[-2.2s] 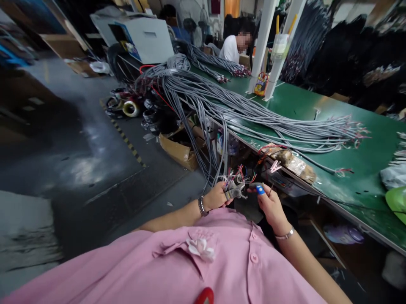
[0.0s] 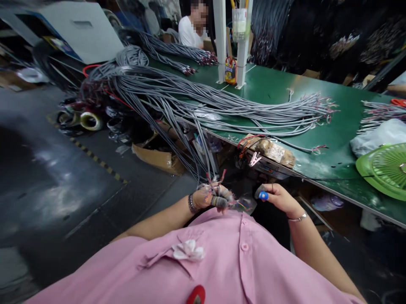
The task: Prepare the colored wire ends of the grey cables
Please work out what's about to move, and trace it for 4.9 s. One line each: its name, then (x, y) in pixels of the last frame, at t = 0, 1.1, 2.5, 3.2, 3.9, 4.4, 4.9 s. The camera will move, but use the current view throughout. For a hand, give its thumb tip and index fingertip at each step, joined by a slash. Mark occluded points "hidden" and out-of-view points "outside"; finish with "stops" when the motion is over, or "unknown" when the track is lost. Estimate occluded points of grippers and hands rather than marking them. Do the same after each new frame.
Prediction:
bunch of grey cables with colored wire ends: (214, 186) (239, 167) (240, 170) (221, 159) (224, 174) (237, 168) (238, 169)
left hand: (226, 203)/(228, 207) (243, 166)/(245, 169) (246, 176)/(246, 176) (229, 168)/(233, 173) (231, 180)/(230, 182) (241, 168)/(243, 169) (243, 169)/(244, 170)
right hand: (259, 196)/(259, 200) (262, 154)/(255, 165) (263, 149)/(257, 158) (248, 174)/(246, 169) (265, 163)/(266, 172) (263, 152)/(257, 163) (261, 151)/(257, 162)

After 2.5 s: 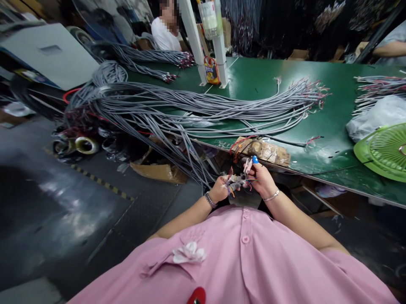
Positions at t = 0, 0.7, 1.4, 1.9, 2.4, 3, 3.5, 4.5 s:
bunch of grey cables with colored wire ends: (233, 181) (211, 174) (215, 192) (230, 179) (231, 180) (234, 182) (228, 191) (216, 187)
left hand: (241, 186)/(241, 184) (220, 184)/(226, 186) (222, 198)/(223, 198) (234, 180)/(237, 179) (236, 180)/(238, 179) (240, 186)/(239, 186) (235, 198)/(235, 197) (230, 198)/(231, 197)
right hand: (254, 156)/(249, 165) (240, 187)/(238, 181) (258, 169)/(260, 178) (253, 159)/(250, 169) (252, 157)/(250, 168) (253, 157)/(248, 167) (260, 164)/(256, 173) (238, 189)/(237, 187)

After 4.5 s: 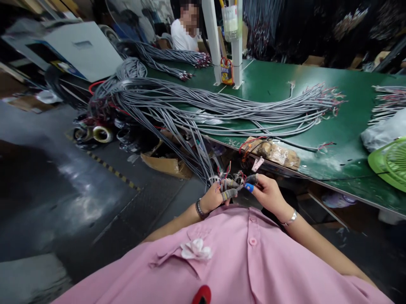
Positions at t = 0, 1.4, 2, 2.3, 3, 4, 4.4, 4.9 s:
bunch of grey cables with colored wire ends: (226, 182) (219, 182) (231, 193) (226, 180) (238, 165) (242, 168) (238, 174) (232, 180)
left hand: (239, 193)/(239, 193) (227, 190)/(226, 186) (230, 206)/(234, 203) (234, 190)/(235, 187) (246, 173)/(247, 170) (251, 177)/(252, 176) (244, 184)/(246, 183) (239, 192)/(240, 188)
right hand: (248, 186)/(246, 183) (248, 194)/(239, 187) (248, 182)/(254, 191) (268, 173)/(267, 186) (263, 158)/(261, 167) (263, 158)/(263, 168) (269, 161)/(261, 170) (258, 180)/(259, 192)

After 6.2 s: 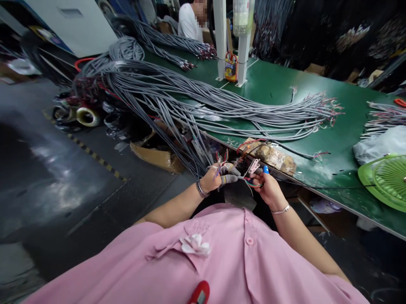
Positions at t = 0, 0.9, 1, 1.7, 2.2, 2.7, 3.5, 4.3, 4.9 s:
bunch of grey cables with colored wire ends: (228, 171) (237, 169) (237, 169) (211, 180) (223, 185) (223, 185) (234, 175) (224, 189) (227, 181)
left hand: (238, 181)/(239, 177) (247, 179)/(246, 174) (247, 179)/(247, 174) (223, 187)/(224, 185) (232, 196)/(231, 189) (233, 196)/(233, 191) (242, 182)/(241, 176) (231, 192)/(232, 191) (241, 192)/(246, 190)
right hand: (263, 166)/(256, 174) (260, 160)/(255, 170) (260, 160)/(255, 169) (256, 172)/(253, 179) (249, 187)/(249, 192) (255, 178)/(258, 184) (259, 161)/(254, 169) (264, 171)/(255, 177) (268, 208)/(261, 201)

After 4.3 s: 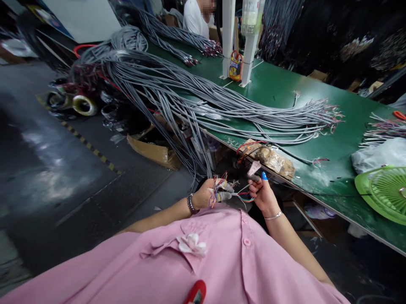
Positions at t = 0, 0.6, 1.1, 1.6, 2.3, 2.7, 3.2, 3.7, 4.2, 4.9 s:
bunch of grey cables with colored wire ends: (222, 189) (226, 182) (229, 190) (212, 178) (237, 173) (238, 177) (241, 181) (237, 185) (230, 194) (229, 184)
left hand: (229, 194)/(230, 192) (240, 194)/(245, 192) (238, 207)/(239, 203) (216, 184)/(220, 189) (245, 181)/(242, 181) (246, 182)/(241, 184) (249, 187)/(241, 188) (244, 192)/(239, 192) (235, 201)/(231, 199) (235, 187)/(233, 189)
right hand: (263, 173)/(254, 179) (267, 213)/(260, 205) (244, 194)/(240, 196) unknown

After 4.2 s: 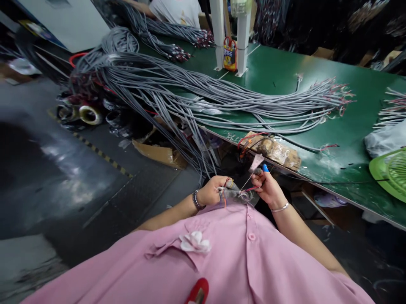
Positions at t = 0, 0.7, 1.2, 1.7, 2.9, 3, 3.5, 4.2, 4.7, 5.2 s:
bunch of grey cables with colored wire ends: (232, 191) (230, 181) (227, 179) (229, 183) (218, 183) (215, 178) (223, 187) (224, 188) (221, 191) (215, 180)
left hand: (238, 197)/(234, 196) (237, 184)/(235, 185) (233, 180)/(232, 183) (232, 187)/(238, 196) (220, 183)/(227, 189) (218, 180)/(226, 187) (232, 191)/(230, 195) (231, 193)/(229, 198) (228, 197)/(228, 203) (222, 180)/(228, 185)
right hand: (262, 167)/(256, 173) (241, 182)/(243, 178) (240, 183)/(243, 184) (245, 187)/(249, 186) (233, 188)/(231, 192) (233, 193)/(232, 198) (253, 200)/(259, 205) (250, 186)/(251, 187) (238, 191)/(242, 195) (240, 197)/(244, 205)

